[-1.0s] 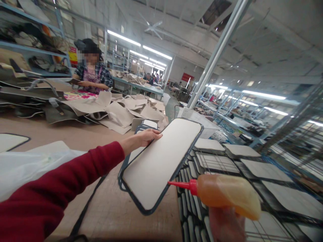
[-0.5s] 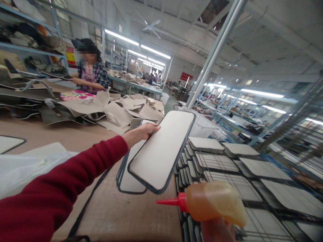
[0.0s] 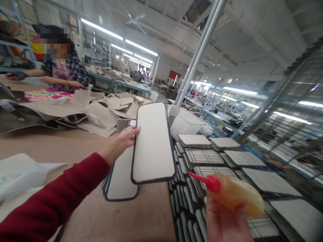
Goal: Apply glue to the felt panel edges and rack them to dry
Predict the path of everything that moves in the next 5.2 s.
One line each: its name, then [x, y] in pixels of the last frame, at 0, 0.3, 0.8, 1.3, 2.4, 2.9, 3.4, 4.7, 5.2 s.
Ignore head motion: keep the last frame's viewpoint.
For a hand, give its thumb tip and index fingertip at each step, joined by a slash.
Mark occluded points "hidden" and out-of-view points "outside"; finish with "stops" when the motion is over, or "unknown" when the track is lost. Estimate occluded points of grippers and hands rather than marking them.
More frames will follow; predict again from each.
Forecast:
glue bottle with red nozzle: [233, 194] [234, 199] [215, 203] [242, 198] [226, 166] [220, 170] [214, 187] [198, 183] [203, 172]
white felt panel with dark border: [153, 143] [155, 147] [156, 148] [159, 160] [150, 173] [153, 167] [153, 164] [167, 172] [164, 176]
left hand: [143, 129]/[140, 127] [141, 134]/[139, 131] [141, 134]/[140, 132] [151, 140]/[147, 138] [150, 146]/[147, 144] [153, 141]/[151, 139] [152, 140]/[148, 138] [169, 150]/[163, 148] [168, 153]/[163, 152]
right hand: [246, 201]/[238, 187] [239, 205]/[242, 194] [221, 209]/[226, 200] [252, 206]/[241, 192] [231, 169]/[234, 159] [224, 176]/[229, 165] [224, 197]/[219, 178] [201, 190]/[208, 178] [205, 173]/[218, 168]

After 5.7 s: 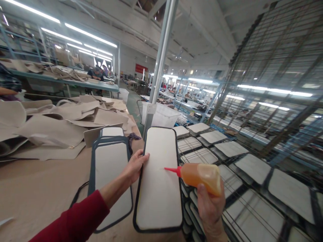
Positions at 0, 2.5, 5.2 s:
white felt panel with dark border: [159, 177] [189, 142] [189, 142]
left hand: [153, 154]/[148, 153] [180, 160]/[171, 154] [105, 158]/[100, 148]

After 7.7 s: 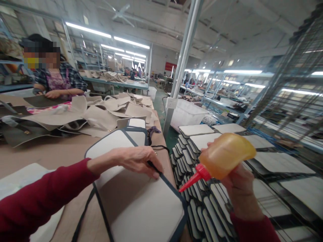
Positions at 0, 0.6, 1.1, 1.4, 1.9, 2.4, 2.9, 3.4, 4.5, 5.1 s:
glue bottle with red nozzle: [226, 156] [213, 155] [220, 157] [223, 155] [218, 157] [215, 160] [216, 163] [232, 160] [230, 132] [221, 136]
white felt panel with dark border: [137, 200] [129, 200] [126, 194] [128, 188] [124, 187] [120, 182] [120, 176] [132, 170] [160, 174] [156, 176]
left hand: [158, 180]/[155, 185] [151, 178]/[154, 182] [149, 169]/[144, 176] [147, 159]/[144, 166] [146, 153]/[146, 159] [142, 150]/[145, 154] [140, 148]/[143, 152] [139, 137]/[137, 141] [144, 156]/[145, 157] [143, 159]/[148, 163]
right hand: [236, 160]/[223, 141] [219, 159]/[207, 138] [227, 161]/[216, 141] [229, 160]/[222, 143] [224, 163]/[222, 145] [220, 166]/[216, 148] [222, 170]/[214, 151] [241, 167]/[232, 150] [234, 135]/[235, 123] [224, 139]/[227, 127]

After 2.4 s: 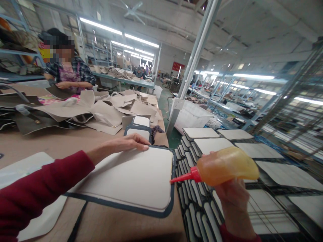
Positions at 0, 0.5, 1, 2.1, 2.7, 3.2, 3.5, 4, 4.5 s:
glue bottle with red nozzle: [226, 167] [227, 172] [245, 170] [244, 140] [234, 143] [221, 149] [215, 151] [212, 155] [213, 161]
white felt panel with dark border: [125, 179] [124, 173] [137, 168] [164, 174] [160, 176] [154, 180] [149, 181] [146, 179] [146, 177]
left hand: [149, 150]/[152, 154] [147, 147]/[149, 151] [146, 136]/[144, 139] [150, 156]/[150, 156] [148, 159]/[153, 163] [145, 158]/[149, 160] [145, 152]/[150, 153] [145, 144]/[150, 145] [145, 137]/[150, 140]
right hand: [231, 175]/[227, 155] [234, 180]/[225, 158] [256, 179]/[245, 160] [249, 143]/[250, 131] [237, 147]/[241, 134] [226, 154]/[228, 140] [218, 155]/[221, 142] [216, 159]/[216, 148] [219, 165]/[216, 152]

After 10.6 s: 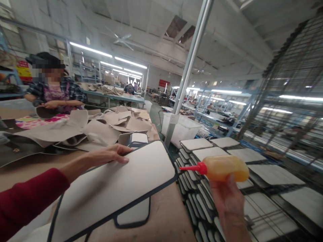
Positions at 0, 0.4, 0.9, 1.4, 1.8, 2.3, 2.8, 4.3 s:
glue bottle with red nozzle: [224, 169] [225, 170] [228, 176] [228, 177] [227, 179] [223, 182] [220, 186] hidden
white felt panel with dark border: [115, 190] [112, 191] [115, 190] [123, 189] [131, 191] [136, 192] [139, 194] [144, 172]
left hand: [123, 164]/[137, 150] [125, 163]/[136, 152] [130, 164]/[143, 156] [135, 162]/[146, 156] [140, 162]/[150, 155] [143, 161]/[151, 156] [145, 160]/[152, 156] [147, 147]/[144, 146]
right hand: [231, 171]/[226, 163] [229, 173]/[228, 162] [232, 182]/[236, 168] [229, 180]/[236, 171] [226, 183]/[235, 173] [222, 185]/[228, 180] [219, 190]/[223, 185] unknown

